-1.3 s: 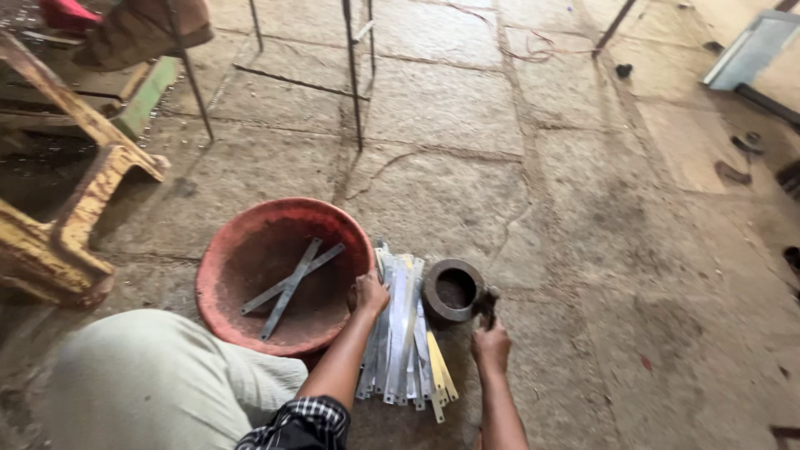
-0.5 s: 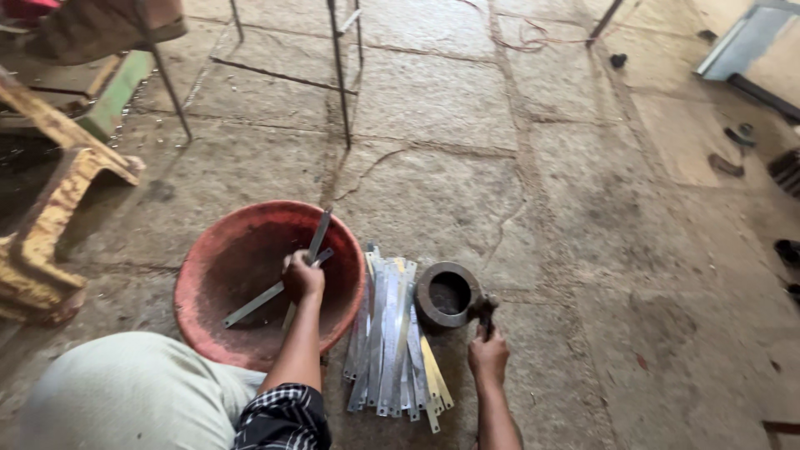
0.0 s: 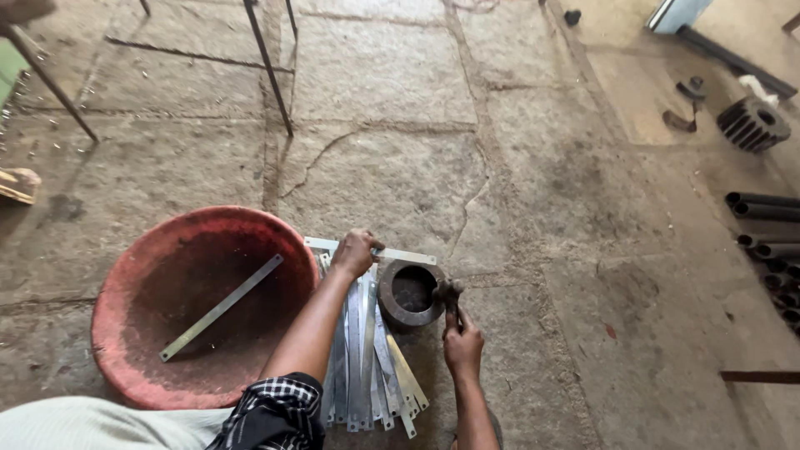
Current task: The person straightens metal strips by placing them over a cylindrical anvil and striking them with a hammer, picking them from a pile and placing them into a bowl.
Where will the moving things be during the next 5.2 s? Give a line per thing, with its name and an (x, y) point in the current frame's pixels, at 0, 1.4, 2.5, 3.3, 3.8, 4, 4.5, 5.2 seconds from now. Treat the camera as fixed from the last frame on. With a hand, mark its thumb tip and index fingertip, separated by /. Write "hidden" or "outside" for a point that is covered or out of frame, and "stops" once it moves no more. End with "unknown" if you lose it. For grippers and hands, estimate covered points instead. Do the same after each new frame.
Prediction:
ball-peen hammer: (452, 307) (461, 264) (458, 306) (464, 319) (465, 321) (467, 320) (468, 324) (462, 332)
flat metal strip with end holes: (371, 251) (365, 239) (358, 268) hidden hidden hidden hidden hidden
flat metal strip with end holes: (221, 307) (221, 307) (221, 307) (221, 307) (242, 317) (276, 285) (386, 348) (378, 357)
left hand: (377, 256)/(383, 245) (375, 231)/(367, 238) (371, 267)/(361, 270) (272, 285)/(258, 279) (260, 301)/(262, 298) (281, 279)/(284, 270) (407, 332)/(400, 334) (407, 329)/(398, 334)
right hand: (449, 312)/(453, 305) (460, 269)/(456, 266) (457, 306)/(459, 311) (459, 324)/(464, 319) (461, 325)/(465, 324) (462, 326)/(466, 323) (463, 326)/(468, 322) (461, 334)/(464, 335)

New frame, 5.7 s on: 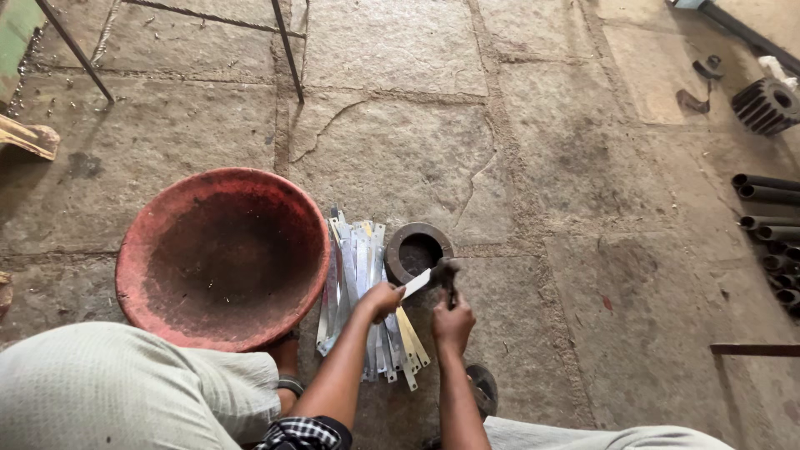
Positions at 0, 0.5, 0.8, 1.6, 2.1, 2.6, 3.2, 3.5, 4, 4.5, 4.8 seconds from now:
ball-peen hammer: (449, 288) (455, 260) (447, 224) (431, 253) (411, 274) (414, 273) (411, 281) (412, 280) (436, 270) (440, 233) (426, 234)
flat metal strip with end holes: (380, 304) (361, 209) (356, 207) (340, 211) (337, 269) hidden hidden hidden hidden hidden hidden
flat metal strip with end holes: hidden hidden hidden hidden (228, 223) (228, 223) (151, 295) (177, 280) (339, 215) (349, 219) (351, 219)
left hand: (403, 285)/(399, 298) (364, 202)/(355, 202) (359, 202)/(349, 202) (343, 201)/(338, 201) (344, 262)/(336, 263) (346, 280)/(330, 266) (206, 265)/(206, 265) (208, 240)/(208, 236) (384, 219)/(383, 216) (391, 227)/(394, 219) (391, 228)/(396, 220)
right hand: (445, 293)/(444, 295) (450, 262)/(450, 260) (441, 231)/(442, 225) (427, 259)/(433, 254) (408, 282)/(413, 270) (411, 283)/(419, 271) (400, 288)/(416, 275) (407, 285)/(420, 276) (430, 275)/(439, 270) (434, 238)/(445, 225) (420, 241)/(432, 224)

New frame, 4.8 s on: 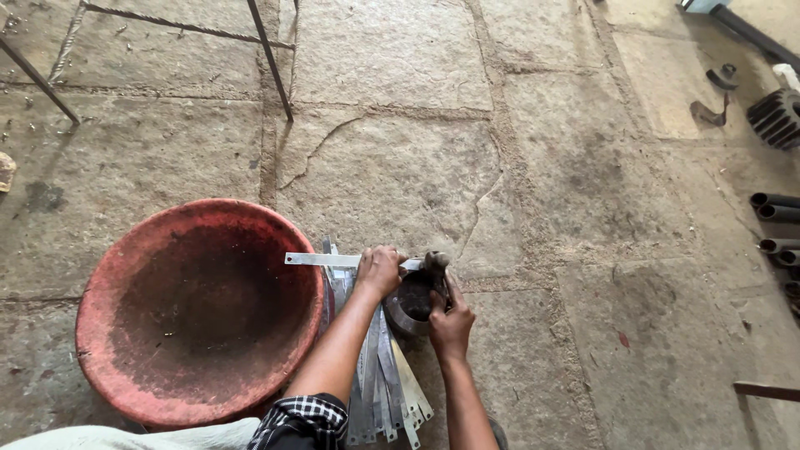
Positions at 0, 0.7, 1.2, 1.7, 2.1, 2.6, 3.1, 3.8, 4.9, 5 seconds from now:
ball-peen hammer: (441, 284) (443, 288) (449, 262) (452, 265) (449, 268) (469, 288) (467, 276) (454, 271) (448, 285) (455, 287)
flat metal strip with end holes: (356, 260) (359, 269) (357, 269) (358, 271) (356, 272) (367, 243) (355, 249) stops
left hand: (400, 270)/(406, 259) (375, 268)/(357, 261) (369, 267)/(353, 262) (369, 269)/(354, 262) (374, 269)/(354, 261) (376, 248)/(369, 250) (370, 243)/(360, 243) (371, 242)/(358, 247) (373, 244)/(361, 245) (373, 242)/(363, 243)
right hand: (435, 293)/(448, 273) (439, 296)/(449, 277) (443, 275)/(456, 255) (449, 275)/(455, 259) (446, 279)/(452, 265) (464, 297)/(465, 291) (461, 283)/(468, 271) (447, 282)/(450, 268) (443, 290)/(452, 272) (450, 295)/(460, 278)

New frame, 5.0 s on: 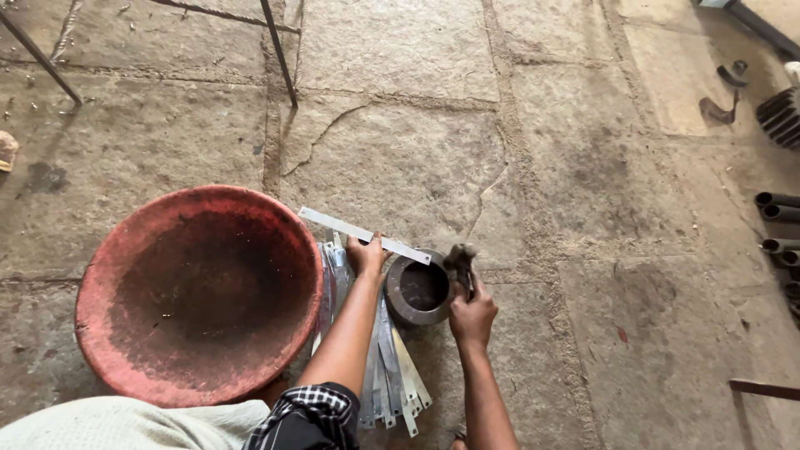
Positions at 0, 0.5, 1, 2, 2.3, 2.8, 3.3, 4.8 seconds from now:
ball-peen hammer: (464, 276) (459, 256) (507, 281) (472, 260) (457, 273) (460, 279) (480, 293) (470, 310)
flat metal strip with end holes: (365, 236) (364, 239) (403, 222) (370, 265) (369, 267) (372, 267) (372, 287) (333, 327)
left hand: (381, 231)/(371, 231) (380, 235)/(368, 241) (421, 221)/(413, 205) (393, 266)/(384, 260) (393, 267)/(383, 262) (394, 268)/(385, 264) (388, 273)/(376, 281) (331, 339)/(325, 329)
right hand: (458, 285)/(469, 268) (452, 264)/(453, 255) (500, 283)/(514, 271) (466, 269)/(473, 253) (453, 277)/(458, 263) (454, 287)/(459, 277) (475, 299)/(477, 290) (464, 322)/(474, 304)

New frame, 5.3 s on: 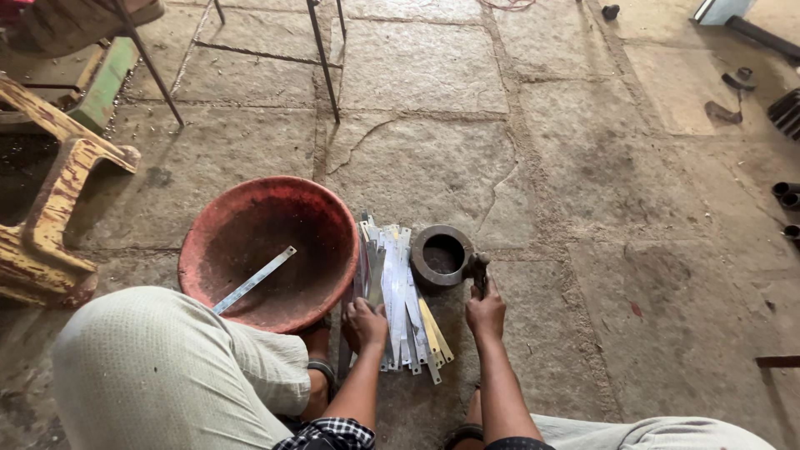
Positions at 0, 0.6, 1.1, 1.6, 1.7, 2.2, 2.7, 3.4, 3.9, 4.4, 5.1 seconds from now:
ball-peen hammer: (480, 280) (484, 278) (482, 289) (484, 256) (479, 240) (458, 232) (479, 249) (483, 262) stops
red plastic bowl: (269, 255) (269, 255) (269, 255) (269, 255) (269, 255) (269, 255) (269, 255) (269, 255) (269, 255) (269, 255) (238, 255)
flat metal strip with end holes: (372, 300) (413, 321) (411, 318) (388, 232) (387, 235) (383, 234) (381, 237) hidden hidden hidden hidden
flat metal strip with end holes: (251, 283) (251, 283) (251, 283) (251, 283) (251, 283) (251, 283) (251, 283) (251, 283) (259, 284) (389, 226) (343, 236)
left hand: (380, 306)/(367, 305) (426, 313)/(418, 309) (422, 308)/(414, 305) (398, 228)/(375, 224) (395, 231)/(377, 227) (390, 229)/(376, 226) (384, 226)/(366, 225) (315, 239)/(306, 237) (277, 267)/(272, 259) (416, 231)/(415, 225) (368, 234)/(366, 226)
right hand: (474, 288)/(485, 273) (478, 284)/(489, 271) (478, 297)/(479, 292) (477, 259)/(488, 250) (473, 246)/(487, 230) (455, 238)/(459, 230) (475, 257)/(482, 248) (479, 267)/(484, 261) stops

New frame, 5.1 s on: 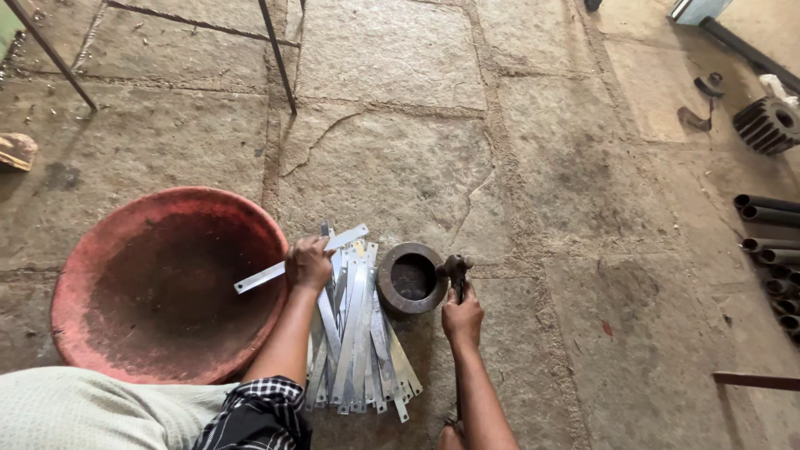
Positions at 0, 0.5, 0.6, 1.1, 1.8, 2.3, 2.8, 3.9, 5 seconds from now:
ball-peen hammer: (458, 284) (456, 282) (456, 281) (446, 268) (438, 250) (441, 256) (442, 256) (456, 268) (447, 245)
red plastic bowl: (171, 288) (147, 291) stops
flat metal strip with end holes: (301, 259) (353, 242) (357, 246) (352, 254) (351, 251) (351, 252) (352, 253) (360, 231) (352, 237)
left hand: (331, 249)/(328, 241) (382, 246)/(381, 236) (385, 251)/(386, 242) (378, 257)/(382, 247) (380, 256)/(380, 248) (377, 257)/(379, 248) (379, 257)/(380, 248) (347, 225)/(344, 221) (342, 231)/(342, 231)
right hand: (453, 289)/(462, 278) (450, 288)/(458, 277) (450, 287)/(459, 276) (441, 271)/(451, 257) (434, 255)/(439, 249) (436, 258)/(442, 252) (438, 263)/(447, 249) (450, 275)/(455, 267) (441, 251)/(441, 244)

